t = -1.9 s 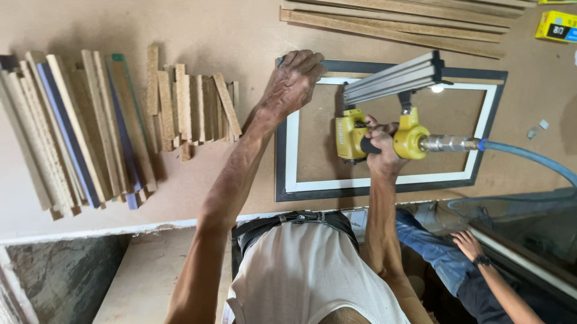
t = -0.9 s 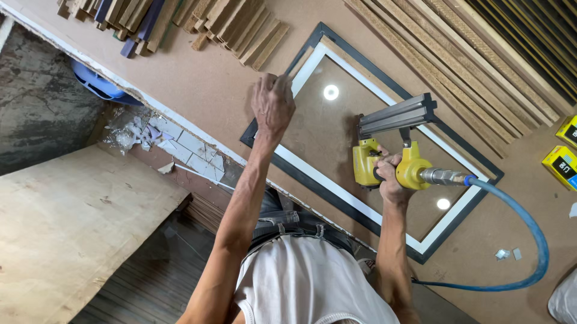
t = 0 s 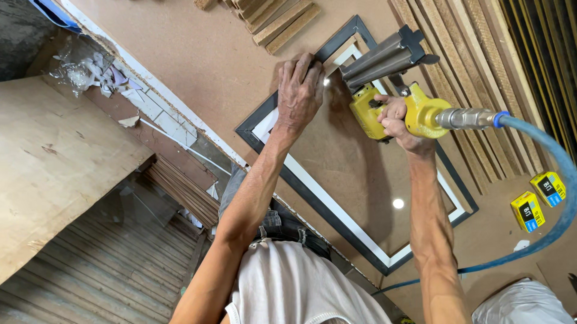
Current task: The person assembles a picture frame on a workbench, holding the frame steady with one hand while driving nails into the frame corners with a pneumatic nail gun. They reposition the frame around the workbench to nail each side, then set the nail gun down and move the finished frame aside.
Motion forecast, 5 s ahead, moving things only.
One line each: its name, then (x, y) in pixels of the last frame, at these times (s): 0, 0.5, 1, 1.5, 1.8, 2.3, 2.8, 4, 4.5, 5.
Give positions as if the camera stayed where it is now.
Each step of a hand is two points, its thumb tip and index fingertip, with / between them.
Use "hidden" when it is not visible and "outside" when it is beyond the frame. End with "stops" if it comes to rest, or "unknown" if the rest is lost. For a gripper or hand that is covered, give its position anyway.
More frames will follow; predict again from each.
short wooden strip: (293, 29) (293, 29) (293, 29) (293, 29) (293, 29) (293, 29) (293, 29) (293, 29) (281, 52) (286, 111)
left hand: (321, 76)/(317, 64) (322, 78)/(318, 66) (322, 77)/(318, 65) (322, 76)/(318, 64) (322, 70)/(317, 59) (303, 54)/(298, 41) (322, 75)/(319, 68) (323, 75)/(318, 68) (273, 58)/(273, 50) (284, 101)/(284, 93)
right hand: (388, 119)/(398, 117) (386, 110)/(394, 111) (389, 113)/(396, 114) (390, 111)/(399, 115) (393, 119)/(402, 116) (400, 116)/(408, 116) (394, 116)/(402, 108) (394, 117)/(402, 111) (386, 115)/(395, 118) (388, 117)/(396, 120)

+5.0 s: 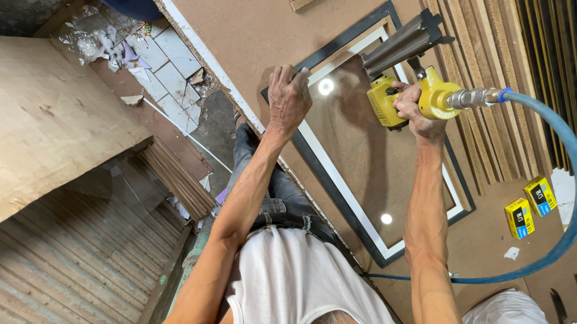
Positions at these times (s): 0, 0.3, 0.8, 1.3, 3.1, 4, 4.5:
yellow pneumatic nail gun: (408, 86) (399, 92) (359, 98) (361, 99) (422, 290) (421, 296) (426, 302)
black picture frame with white border: (371, 137) (371, 137) (371, 137) (371, 137) hidden (377, 172) (368, 172)
short wooden strip: hidden hidden hidden hidden hidden (373, 16) (334, 26)
right hand: (403, 103)/(411, 106) (394, 109)/(400, 112) (358, 118)/(364, 124) (359, 120)/(366, 124) (418, 292)/(431, 298) (423, 302)/(439, 308) (431, 307)/(455, 319)

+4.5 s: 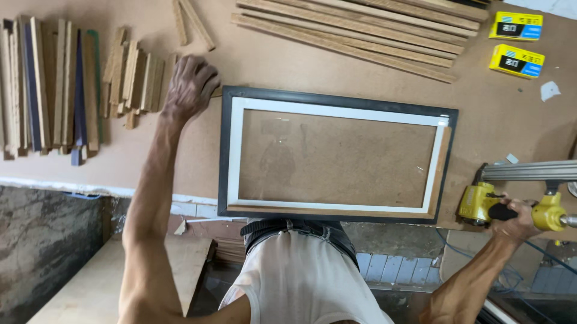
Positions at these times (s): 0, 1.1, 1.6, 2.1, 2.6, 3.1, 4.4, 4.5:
yellow pneumatic nail gun: (509, 198) (496, 203) (498, 203) (502, 202) (467, 177) (462, 169) (443, 165) (436, 165)
long wooden strip: (343, 50) (328, 71) (324, 107) (325, 110) (325, 112) (325, 114) (320, 115) (320, 114)
short wooden strip: (213, 92) (198, 68) stops
left hand: (220, 76)/(213, 70) (329, 74)/(329, 67) (326, 110)/(329, 104) (373, 117)/(374, 107) (383, 116)/(385, 110) stops
right hand: (518, 199)/(553, 190) (497, 206)/(512, 201) (501, 209)/(509, 207) (500, 209)/(512, 206) (466, 190)/(475, 189) (457, 180)/(467, 179) (437, 175)/(446, 176) (430, 175)/(439, 179)

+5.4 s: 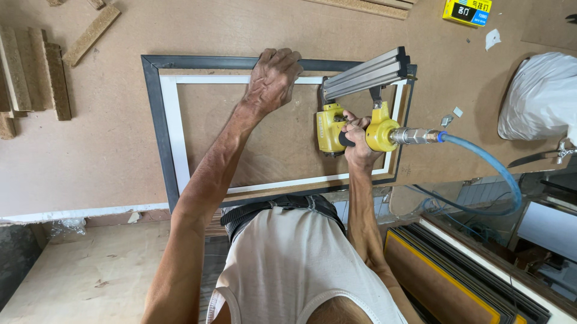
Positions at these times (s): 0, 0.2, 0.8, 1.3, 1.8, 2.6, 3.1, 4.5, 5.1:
yellow pneumatic nail gun: (356, 117) (355, 118) (285, 143) (255, 143) (261, 131) (252, 122) (267, 129) (290, 115) (231, 65)
long wooden strip: (284, 74) (284, 73) (294, 77) (292, 78) (300, 76) (296, 70) (295, 66) (295, 66) hidden
short wooden strip: (91, 35) (91, 35) (91, 35) (91, 35) (91, 35) (91, 35) (91, 35) (164, 82) (162, 82)
left hand: (293, 72)/(296, 69) (294, 72)/(296, 69) (187, 72)/(195, 61) (190, 72)/(200, 63) (192, 78)/(195, 59) (203, 71)/(205, 62) (197, 59)/(197, 49) (174, 87)/(171, 82) (180, 85)/(174, 87)
right hand: (353, 128)/(363, 122) (351, 130)/(360, 124) (281, 152)/(295, 142) (247, 153)/(253, 149) (255, 143)/(261, 146) (248, 131)/(256, 129) (266, 143)/(274, 138) (292, 135)/(300, 134) (246, 86)/(254, 81)

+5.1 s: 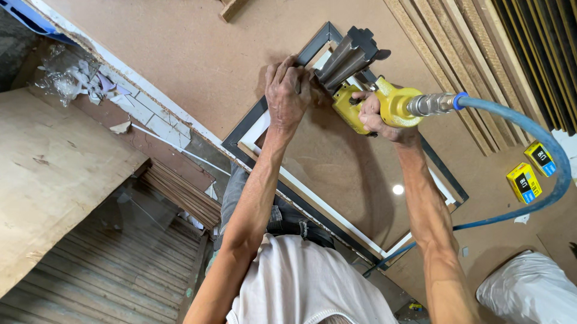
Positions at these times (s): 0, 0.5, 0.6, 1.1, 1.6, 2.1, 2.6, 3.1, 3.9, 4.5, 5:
yellow pneumatic nail gun: (368, 92) (364, 88) (364, 88) (370, 97) (375, 104) (377, 103) (373, 107) (313, 137) (316, 133) (425, 245) (427, 304)
black picture frame with white border: (343, 153) (343, 153) (343, 153) (343, 153) (343, 153) (343, 153) (343, 153) (343, 153) (343, 153) (354, 163) (357, 153)
short wooden strip: hidden hidden hidden hidden outside (266, 110) (266, 107) (270, 107) (271, 108) hidden hidden
left hand: (306, 73)/(301, 71) (307, 74)/(303, 70) (307, 75)/(303, 70) (308, 72)/(302, 65) outside (264, 121)/(259, 112) (264, 113)/(259, 103) (264, 118)/(257, 102) (266, 118)/(258, 102) (259, 99)/(257, 97) (318, 89)/(311, 71)
right hand: (364, 115)/(373, 116) (364, 110)/(371, 113) (364, 110)/(372, 112) (369, 118)/(377, 119) (370, 121)/(381, 122) (375, 116)/(384, 119) (371, 118)/(379, 119) (321, 149)/(326, 153) (324, 146)/(330, 148) (408, 247)/(419, 250) (430, 312)/(424, 308)

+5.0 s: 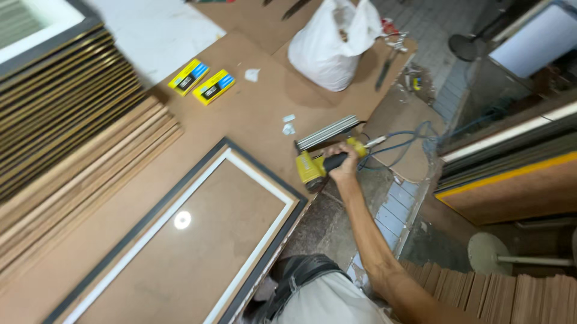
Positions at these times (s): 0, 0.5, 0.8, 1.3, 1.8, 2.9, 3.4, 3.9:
yellow pneumatic nail gun: (326, 157) (305, 135) stops
black picture frame with white border: (180, 248) (200, 249) (212, 251) outside outside outside outside hidden
black picture frame with white border: (27, 22) (27, 22) (27, 22) (27, 22) (27, 22) (27, 22) outside outside
long wooden strip: (146, 216) (150, 212) (152, 210) outside outside hidden hidden hidden
right hand: (344, 143)/(344, 147) (317, 175)/(318, 180) (307, 216)/(283, 228) (78, 289)/(81, 291) outside (155, 120)/(153, 107) (49, 9)/(63, 4) (121, 33)/(128, 28)

